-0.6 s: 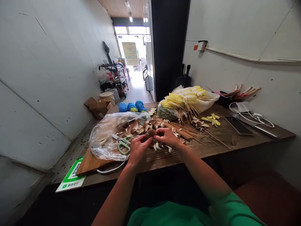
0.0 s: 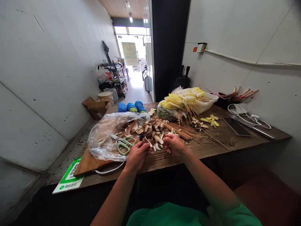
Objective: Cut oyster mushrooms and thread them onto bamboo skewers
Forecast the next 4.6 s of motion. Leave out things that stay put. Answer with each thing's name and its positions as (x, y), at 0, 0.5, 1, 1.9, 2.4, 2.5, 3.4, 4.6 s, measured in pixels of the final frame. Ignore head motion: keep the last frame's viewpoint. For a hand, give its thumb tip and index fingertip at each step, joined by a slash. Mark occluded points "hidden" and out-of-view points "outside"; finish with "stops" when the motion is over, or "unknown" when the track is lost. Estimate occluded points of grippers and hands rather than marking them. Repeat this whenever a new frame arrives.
brown oyster mushroom: hidden hidden (150, 131) (152, 132) (156, 152) (157, 152) hidden hidden
brown oyster mushroom: hidden hidden hidden hidden hidden hidden (156, 125) (157, 150)
left hand: (151, 144)/(151, 145) (149, 143)/(147, 137) (153, 137)/(150, 130) (154, 137)/(153, 135) (157, 153)/(158, 152) (157, 153)/(157, 151) (150, 138)/(147, 134) (158, 154)/(157, 153)
right hand: (162, 140)/(163, 143) (154, 122)/(152, 120) (151, 127)/(152, 128) (155, 136)/(153, 136) (157, 152)/(157, 153) (158, 150)/(158, 152) (158, 123)/(156, 124) (159, 150)/(161, 153)

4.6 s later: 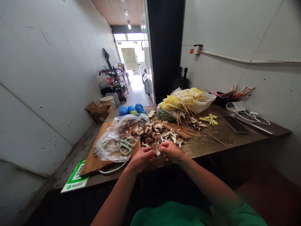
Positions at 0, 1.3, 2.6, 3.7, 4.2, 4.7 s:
brown oyster mushroom: hidden (151, 131) (157, 143) hidden hidden hidden
brown oyster mushroom: hidden hidden hidden (149, 131) (155, 139) (159, 145)
left hand: (157, 152)/(157, 152) (149, 138)/(146, 135) unknown
right hand: (158, 149)/(160, 152) (154, 130)/(158, 131) (160, 139)/(160, 142) (153, 135)/(152, 138) (158, 144)/(157, 145) (161, 144)/(163, 147)

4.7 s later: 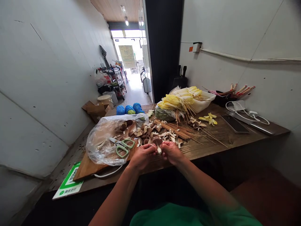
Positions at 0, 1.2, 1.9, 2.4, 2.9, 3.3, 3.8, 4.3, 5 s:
bamboo skewer: hidden hidden hidden hidden hidden hidden hidden (202, 143) (176, 173)
brown oyster mushroom: hidden (157, 126) (151, 130) (156, 138) (162, 124) hidden hidden hidden hidden
left hand: (158, 148)/(157, 149) (147, 138)/(145, 133) (150, 135)/(148, 132) (155, 140)/(155, 139) (152, 132)/(150, 129) (140, 142)/(139, 139) (143, 155)/(139, 167) (159, 151)/(157, 148) (154, 151)/(150, 149)
right hand: (159, 146)/(161, 149) (160, 127)/(158, 126) (153, 137)/(152, 132) (157, 141)/(155, 138) (161, 126)/(163, 128) (186, 128)/(186, 130) (192, 131)/(192, 132) (209, 154)/(206, 150) (186, 184)/(181, 181)

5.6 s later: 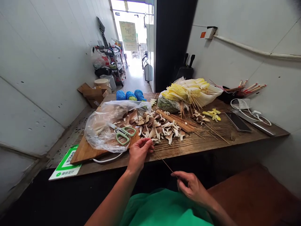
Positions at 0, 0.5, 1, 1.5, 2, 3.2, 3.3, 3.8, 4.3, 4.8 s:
bamboo skewer: (167, 166) (159, 155) (161, 154) (160, 156) (161, 156) (171, 158) (172, 158) (174, 158) (172, 158) (177, 157)
curved white mushroom strip: (153, 141) (150, 139) (152, 139) (152, 140) (153, 141) (173, 155) (175, 154) (176, 155) (174, 157) (180, 157)
left hand: (154, 140)/(151, 140) (149, 142)/(148, 140) (149, 143)/(149, 141) (149, 145)/(149, 142) (150, 146)/(151, 143) (172, 161)/(170, 158) (172, 159)/(171, 157) (158, 144)/(156, 144) (156, 149)/(160, 142) (163, 153)/(165, 152)
right hand: (177, 181)/(170, 176) (167, 167)/(161, 157) (172, 170)/(165, 160) (173, 173)/(166, 162) (173, 173)/(166, 163) (174, 164)/(171, 171) (176, 163)/(174, 170) (177, 163)/(174, 167) (175, 164)/(172, 168) (180, 164)/(177, 167)

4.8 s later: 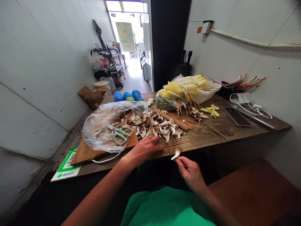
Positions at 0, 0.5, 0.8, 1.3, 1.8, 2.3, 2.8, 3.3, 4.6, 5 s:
bamboo skewer: (174, 155) (174, 157) (172, 157) (171, 157) (170, 156) (169, 156) (169, 154) (174, 153) (168, 158) (168, 157)
curved white mushroom strip: (176, 154) (176, 157) (174, 159) (175, 160) (174, 160) (173, 160) (171, 152) (176, 150) (172, 158) (172, 158)
pale mushroom strip: (158, 142) (158, 139) (157, 137) (157, 137) (157, 137) (157, 138) (168, 150) (169, 149) (164, 160) (164, 160)
left hand: (159, 151)/(162, 150) (159, 142)/(158, 141) (156, 140)/(155, 138) (156, 140)/(156, 138) (157, 139)/(154, 140) (158, 141)/(157, 140) (169, 150)/(167, 151) (149, 135)/(148, 132) (153, 137)/(152, 136) (153, 136)/(148, 135)
right hand: (177, 161)/(174, 165) (177, 164)/(173, 167) (177, 166)/(171, 168) (176, 167)/(172, 170) (176, 168)/(173, 174) (174, 166)/(174, 175) (172, 159)/(168, 161) (177, 156)/(172, 157) (173, 167)/(168, 168) (174, 166)/(170, 171)

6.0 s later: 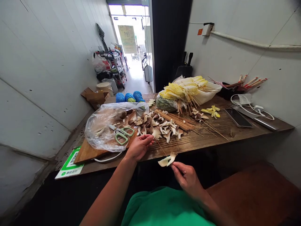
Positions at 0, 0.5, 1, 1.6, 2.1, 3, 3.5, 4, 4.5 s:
bamboo skewer: (166, 156) (166, 156) (166, 156) (166, 155) (169, 154) (172, 153) (170, 155) (170, 157) (169, 159)
curved white mushroom strip: (172, 159) (172, 159) (171, 160) (171, 158) (171, 152) (174, 154) (172, 156) (173, 158) (171, 160)
pale mushroom strip: (164, 162) (164, 162) (163, 163) (163, 161) (163, 153) (166, 155) (165, 157) (165, 159) (164, 160)
broad fan-shaped mushroom piece: (156, 134) (158, 134) (158, 135) (159, 137) (169, 143) (172, 145) (171, 147) (171, 148) (170, 150)
left hand: (154, 138)/(152, 138) (155, 139)/(153, 138) (155, 139)/(154, 139) (158, 142)/(156, 141) (163, 145)/(162, 144) (156, 135)/(156, 133) (156, 139)/(156, 132) (155, 137)/(151, 135) (156, 138)/(154, 136)
right hand: (173, 168)/(171, 176) (173, 168)/(172, 176) (173, 168)/(172, 176) (173, 166)/(169, 172) (173, 158)/(168, 161) (176, 161)/(169, 159) (175, 163)/(168, 163) (175, 165)/(169, 166) (174, 166)/(170, 172)

